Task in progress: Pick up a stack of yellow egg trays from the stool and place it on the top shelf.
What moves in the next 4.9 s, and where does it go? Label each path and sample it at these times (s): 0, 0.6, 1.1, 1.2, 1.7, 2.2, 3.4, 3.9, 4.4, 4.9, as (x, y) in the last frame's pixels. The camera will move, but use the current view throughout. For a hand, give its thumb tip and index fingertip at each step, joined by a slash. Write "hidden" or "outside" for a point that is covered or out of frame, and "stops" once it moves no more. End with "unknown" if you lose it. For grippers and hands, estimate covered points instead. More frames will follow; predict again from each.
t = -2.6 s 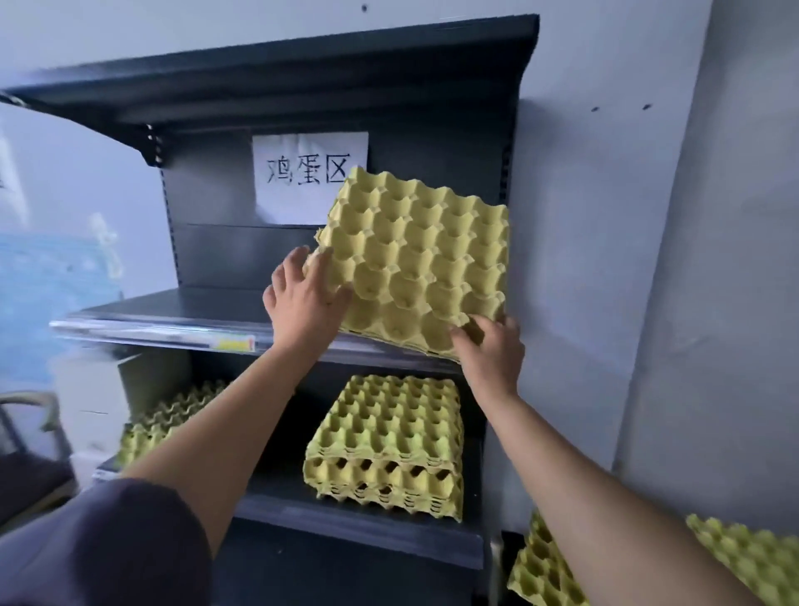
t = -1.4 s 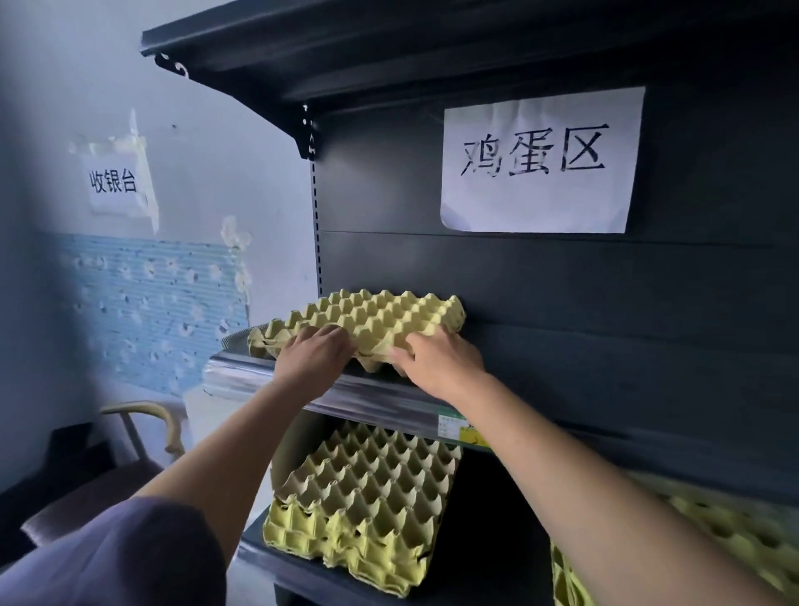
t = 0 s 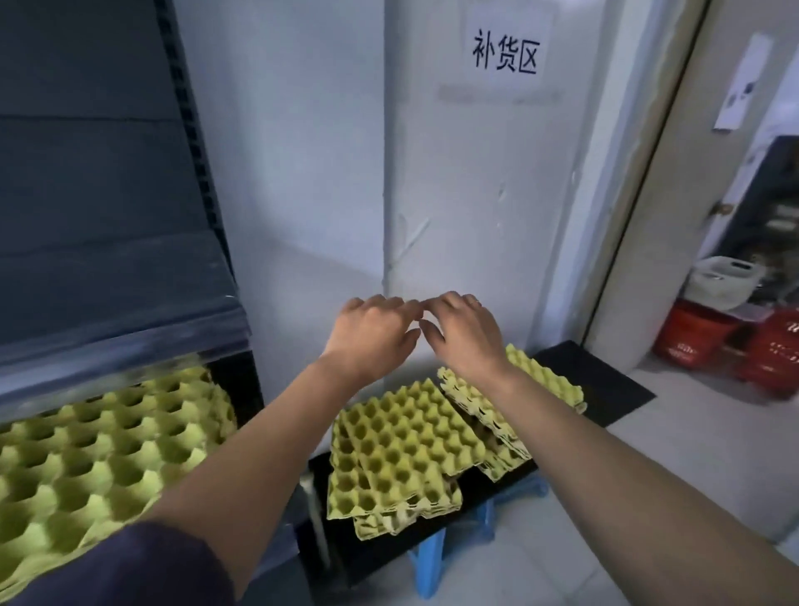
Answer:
stack of yellow egg trays: (524, 387) (524, 387) (517, 378) (511, 382) (502, 395) (498, 333) (268, 233) (28, 214) (5, 281) outside
left hand: (417, 319)/(419, 303) (495, 328)/(493, 321) (507, 381)/(485, 364) (507, 391)/(478, 373) (493, 404)/(462, 401) (484, 334)/(459, 328) (428, 276)/(397, 242) outside/(11, 250) outside (134, 240)/(122, 229)
right hand: (421, 322)/(420, 306) (529, 341)/(530, 329) (556, 366)/(557, 360) (555, 373)/(557, 366) (545, 387)/(553, 377) (547, 332)/(557, 326) (413, 238)/(409, 218) (167, 208)/(151, 216) (128, 235)/(140, 252) (184, 234)/(189, 224)

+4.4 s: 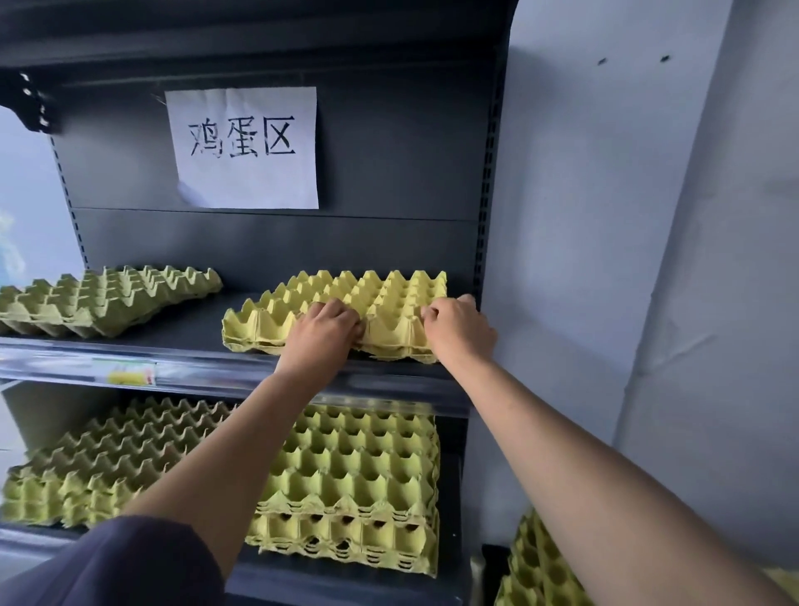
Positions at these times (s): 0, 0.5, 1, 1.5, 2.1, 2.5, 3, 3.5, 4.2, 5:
left hand: (355, 323)/(351, 322) (435, 314)/(430, 304) (714, 397)/(699, 384) outside outside outside outside outside/(759, 600) outside outside
right hand: (428, 306)/(429, 317) (465, 314)/(469, 306) (739, 409)/(727, 388) outside outside outside outside outside outside outside

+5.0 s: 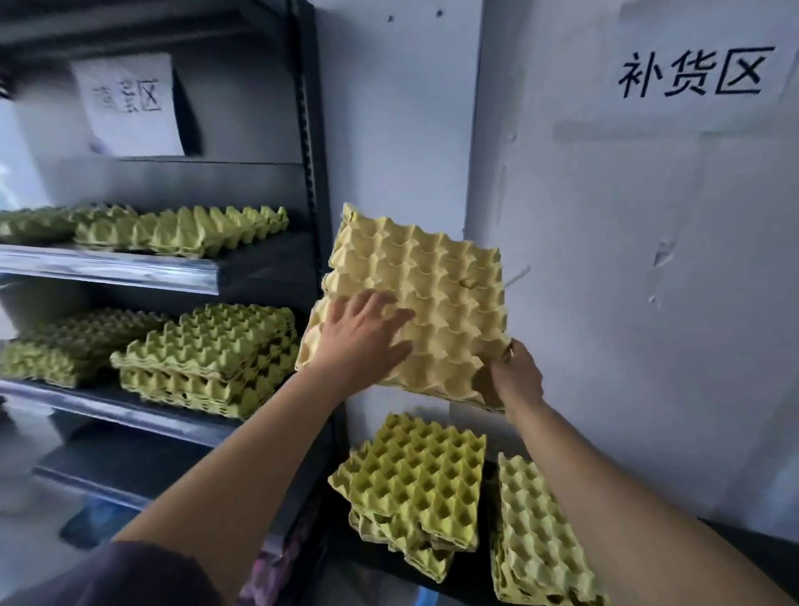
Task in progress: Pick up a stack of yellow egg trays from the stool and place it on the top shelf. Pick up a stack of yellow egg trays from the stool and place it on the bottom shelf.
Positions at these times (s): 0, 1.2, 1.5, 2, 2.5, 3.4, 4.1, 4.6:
stack of pale yellow egg trays: (415, 310) (161, 165) (171, 205) (170, 209) (179, 209) stops
left hand: (414, 338)/(416, 300) (102, 200)/(120, 159) (135, 218)/(134, 184) (126, 210)/(135, 190) (166, 203)/(178, 198) (389, 372)/(396, 372) (390, 461)/(389, 430) (385, 467)/(364, 440)
right hand: (490, 351)/(496, 344) (172, 221)/(158, 215) (149, 207)/(140, 192) (140, 215)/(146, 190) (199, 214)/(218, 204) (434, 384)/(443, 374) (446, 473)/(471, 471) (455, 483)/(471, 489)

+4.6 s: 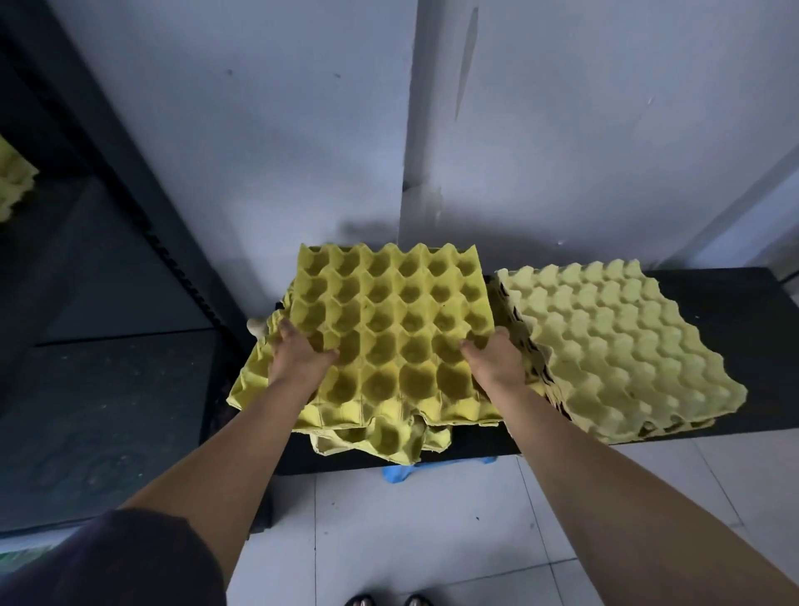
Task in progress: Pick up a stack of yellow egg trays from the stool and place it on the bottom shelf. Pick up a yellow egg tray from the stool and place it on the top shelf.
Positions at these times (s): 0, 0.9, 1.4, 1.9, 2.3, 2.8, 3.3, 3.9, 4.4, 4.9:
stack of yellow egg trays: (390, 335) (417, 72) (246, 34) outside hidden hidden hidden hidden hidden hidden
left hand: (338, 352)/(280, 317) outside unknown
right hand: (464, 340)/(486, 339) (553, 64)/outside outside unknown

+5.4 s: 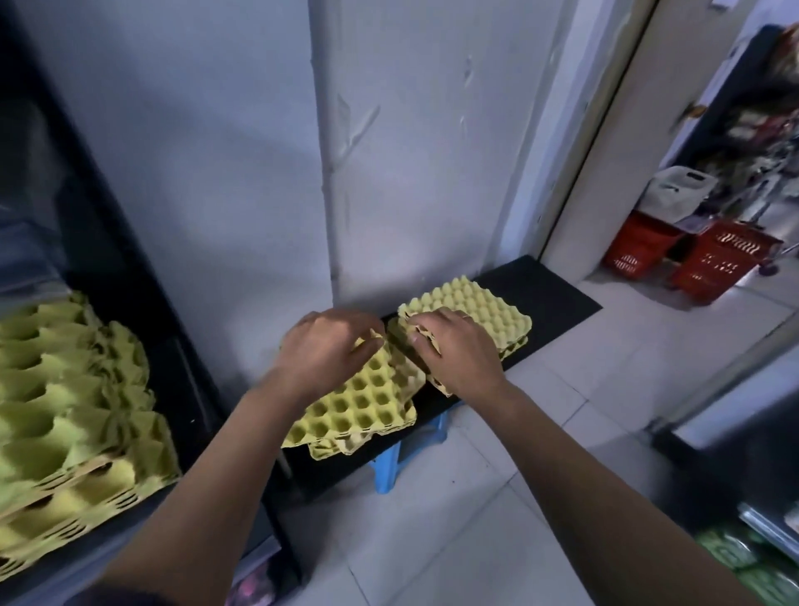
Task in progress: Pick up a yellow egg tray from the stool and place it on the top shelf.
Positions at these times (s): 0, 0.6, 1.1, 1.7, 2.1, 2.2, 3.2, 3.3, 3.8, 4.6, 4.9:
yellow egg tray: (356, 394) (356, 394) (342, 383) (352, 344) (361, 278) (356, 264) outside outside outside outside outside
left hand: (379, 334)/(382, 325) (336, 386)/(330, 368) (315, 404)/(280, 396) (320, 367)/(284, 357) (363, 320)/(343, 296) (388, 342)/(367, 308) unknown
right hand: (413, 330)/(410, 318) (392, 373)/(391, 357) (376, 396)/(390, 377) (415, 351)/(417, 330) (439, 296)/(438, 274) (449, 283)/(446, 260) outside unknown

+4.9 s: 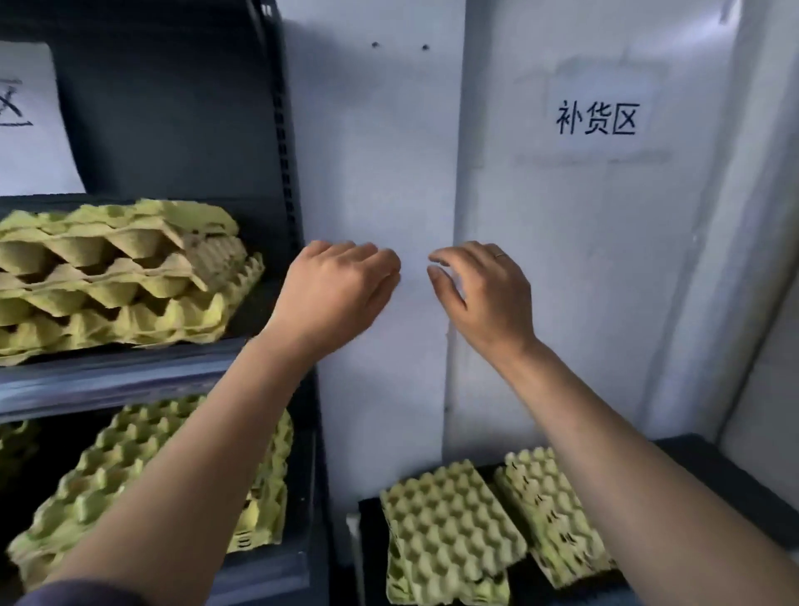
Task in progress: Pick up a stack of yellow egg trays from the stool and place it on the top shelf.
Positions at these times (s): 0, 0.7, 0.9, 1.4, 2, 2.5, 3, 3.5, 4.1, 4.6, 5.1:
stack of pale yellow egg trays: (562, 512) (562, 512) (562, 512) (562, 512) (589, 490) (581, 441) (585, 375) (568, 327) (304, 248) outside outside
left hand: (389, 267)/(377, 277) (576, 368)/(572, 365) (581, 375)/(578, 376) (579, 427)/(573, 413) (564, 496)/(522, 486) (555, 434)/(516, 423) (548, 369)/(519, 344) (562, 416)/(583, 374) (280, 450)/(336, 375) outside outside
right hand: (435, 260)/(436, 258) (597, 379)/(589, 376) (605, 394)/(599, 386) (628, 448)/(625, 437) (618, 487)/(642, 477) (627, 462)/(639, 457) (623, 397)/(632, 388) (603, 367)/(606, 356) (414, 316)/(439, 263) outside/(18, 287) outside

